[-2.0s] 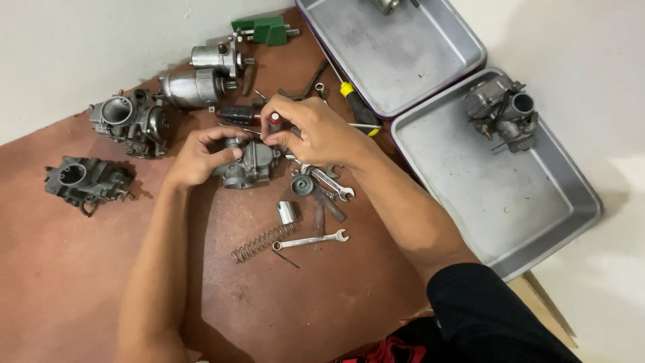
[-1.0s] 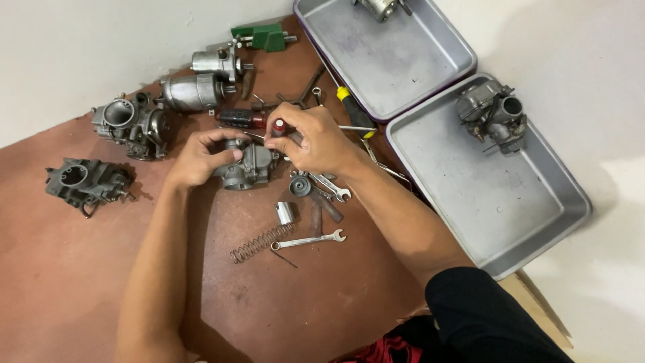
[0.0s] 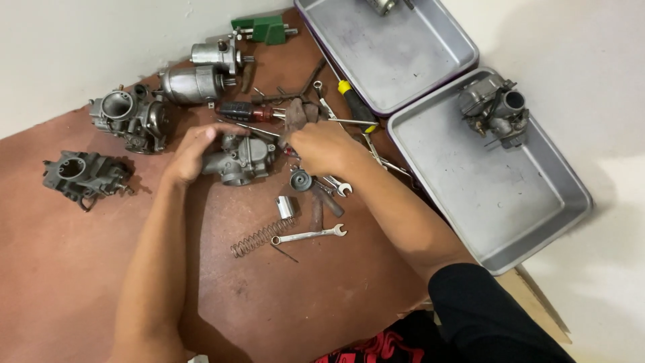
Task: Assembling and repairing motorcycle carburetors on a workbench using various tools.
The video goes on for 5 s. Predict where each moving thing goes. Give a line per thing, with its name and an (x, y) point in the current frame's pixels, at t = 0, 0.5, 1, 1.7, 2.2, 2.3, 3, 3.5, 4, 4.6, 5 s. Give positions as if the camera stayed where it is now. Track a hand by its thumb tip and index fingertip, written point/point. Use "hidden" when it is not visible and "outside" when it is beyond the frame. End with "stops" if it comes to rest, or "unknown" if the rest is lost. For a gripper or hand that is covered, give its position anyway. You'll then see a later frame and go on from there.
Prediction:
grey carburetor body: (243, 159) (239, 160) (232, 165) (223, 170) (222, 167) (225, 171) (243, 186) (236, 197) (231, 195) (244, 190) (247, 188)
left hand: (217, 133)/(247, 134) (201, 121)/(243, 128) (156, 112)/(229, 101) (166, 126)/(229, 108) (188, 137)/(238, 128) (193, 138)/(241, 130) (205, 137)/(244, 133) (209, 138)/(246, 135) (215, 147)/(247, 136) (231, 170)/(247, 140) (241, 174)/(249, 143)
right hand: (305, 164)/(306, 157) (281, 172)/(277, 158) (248, 182)/(223, 137) (238, 196)/(222, 150) (240, 195)/(228, 148) (246, 199)/(231, 153) (266, 192)/(243, 168) (267, 179)/(241, 178) (263, 170)/(224, 174) (251, 160)/(239, 167) (260, 188)/(233, 156)

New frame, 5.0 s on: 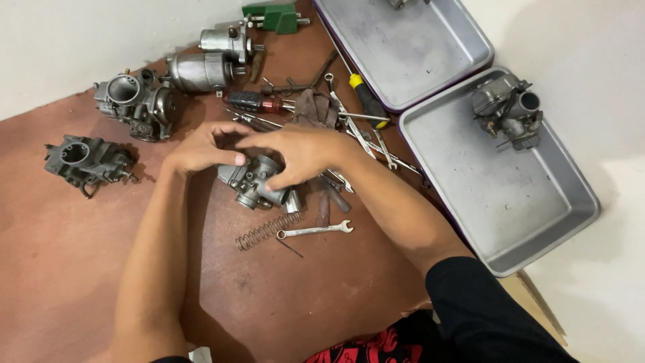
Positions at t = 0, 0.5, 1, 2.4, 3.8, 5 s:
grey carburetor body: (252, 182) (238, 178) (231, 176) (232, 170) (233, 159) (234, 160)
long coil spring: (268, 231) (268, 231) (268, 231) (268, 231) (271, 207) (229, 81)
left hand: (246, 168)/(255, 136) (241, 152)/(250, 135) (234, 152)/(244, 128) (202, 158)/(226, 139) (209, 156)/(235, 135) (208, 158)/(233, 141)
right hand: (268, 183)/(240, 149) (247, 160)/(245, 158) (266, 204)/(247, 149) (210, 141)/(223, 130) (265, 216)/(253, 199) (230, 79)/(229, 23)

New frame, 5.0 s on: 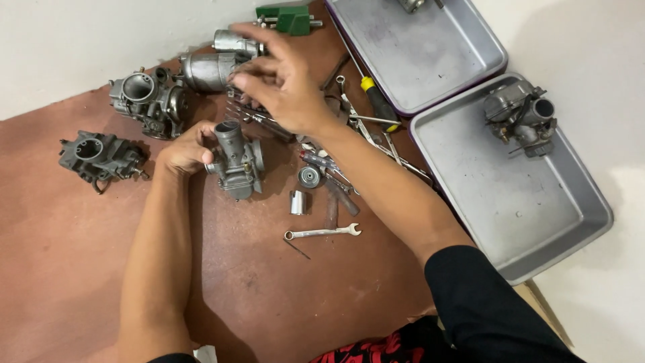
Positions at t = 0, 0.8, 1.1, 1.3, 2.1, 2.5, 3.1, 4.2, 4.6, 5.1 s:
long coil spring: (234, 86) (221, 112) (223, 110) (221, 106) (220, 105) (219, 105) (219, 106) (216, 114) hidden hidden
silver cylindrical throttle slide: (298, 203) (298, 203) (298, 203) (298, 203) (283, 201) (273, 153) (269, 92) (205, 84) (214, 101) (214, 125)
right hand: (234, 83)/(235, 27) (231, 112)/(207, 90) (249, 113)/(208, 88) (244, 109)/(210, 69) (294, 207)/(282, 189) (281, 138)/(261, 136) (267, 103)/(259, 78) (209, 106)/(191, 64) (220, 118)/(200, 82) (224, 132)/(198, 108)

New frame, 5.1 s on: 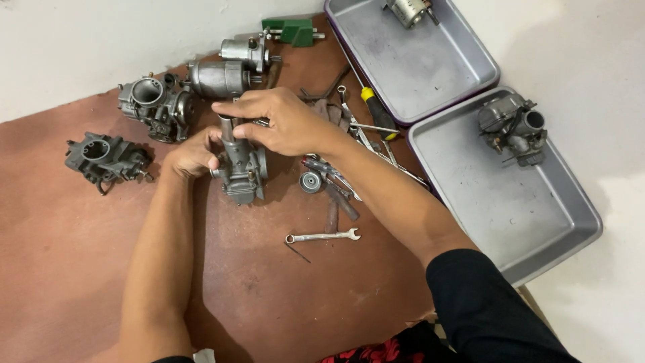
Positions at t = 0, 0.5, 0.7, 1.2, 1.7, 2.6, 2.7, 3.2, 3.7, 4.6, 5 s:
grey carburetor body: (241, 171) (243, 173) (241, 173) (241, 174) (241, 175) (244, 180) (244, 180) (245, 176) (239, 186) (246, 189) (245, 192)
silver cylindrical throttle slide: (230, 127) (233, 135) (234, 133) (234, 139) (236, 143) hidden hidden hidden hidden hidden hidden
left hand: (221, 169)/(242, 149) (219, 176)/(241, 154) (220, 174)/(239, 153) (221, 175)/(243, 151) (222, 170)/(242, 153) (224, 179)/(249, 153) (225, 180)/(250, 153) (232, 170)/(251, 146) (224, 154)/(251, 144) (236, 182)/(256, 161) (242, 186)/(265, 159)
right hand: (237, 134)/(216, 110) (241, 139)/(220, 121) (248, 134)/(222, 117) (254, 143)/(226, 124) (251, 147)/(234, 137) (262, 159)/(246, 146) (263, 157)/(249, 144) (258, 161)/(246, 135) (247, 181)/(232, 157) (258, 189)/(247, 161) (271, 191)/(261, 180)

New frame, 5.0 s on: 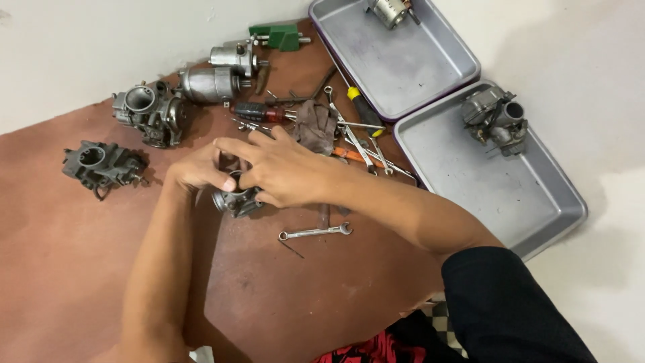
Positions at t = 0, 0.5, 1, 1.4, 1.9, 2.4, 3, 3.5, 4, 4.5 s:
round grey carburetor cap: hidden hidden hidden (282, 160) (252, 173) (255, 184) (248, 187) (247, 189) (245, 189) (242, 187)
left hand: (233, 192)/(255, 164) (242, 189)/(265, 163) (236, 190)/(253, 176) (234, 188)/(252, 173) (236, 194)/(253, 175) (235, 191)/(255, 173) (226, 187)/(257, 171) (226, 183)/(258, 166) (213, 141)/(262, 167) (224, 127)/(268, 159)
right hand: (261, 196)/(251, 186) (263, 189)/(251, 187) (293, 175)/(296, 161) (285, 170)/(281, 154) (252, 187)/(247, 175) (254, 196)/(241, 181) (251, 199)/(237, 184) (249, 201)/(234, 185) (246, 203)/(234, 185) (235, 204)/(242, 171)

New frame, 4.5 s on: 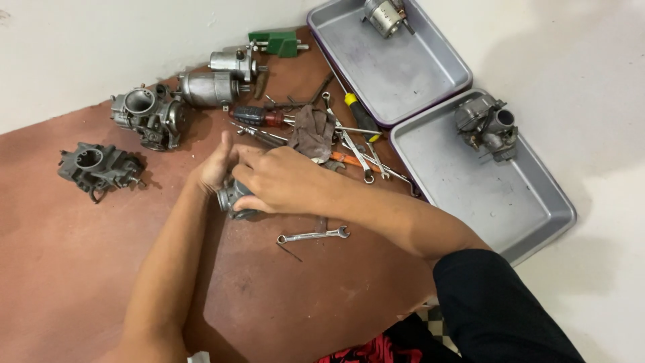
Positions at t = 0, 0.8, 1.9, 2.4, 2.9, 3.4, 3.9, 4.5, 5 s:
grey carburetor body: (237, 200) (242, 202) (252, 186) stops
round grey carburetor cap: (243, 188) (245, 193) (267, 167) (270, 165) (281, 167) (280, 166) stops
left hand: (224, 129)/(267, 161) (207, 129)/(263, 154) (271, 213)/(240, 146) (275, 210)/(245, 146) (272, 217)/(255, 148) (267, 213)/(260, 172) stops
right hand: (236, 205)/(242, 172) (256, 206)/(247, 179) (259, 188)/(279, 163) (261, 177)/(280, 161) (260, 180)/(305, 172) (272, 174)/(301, 173) (268, 171)/(271, 153) (263, 172)/(259, 147) (261, 165)/(289, 164)

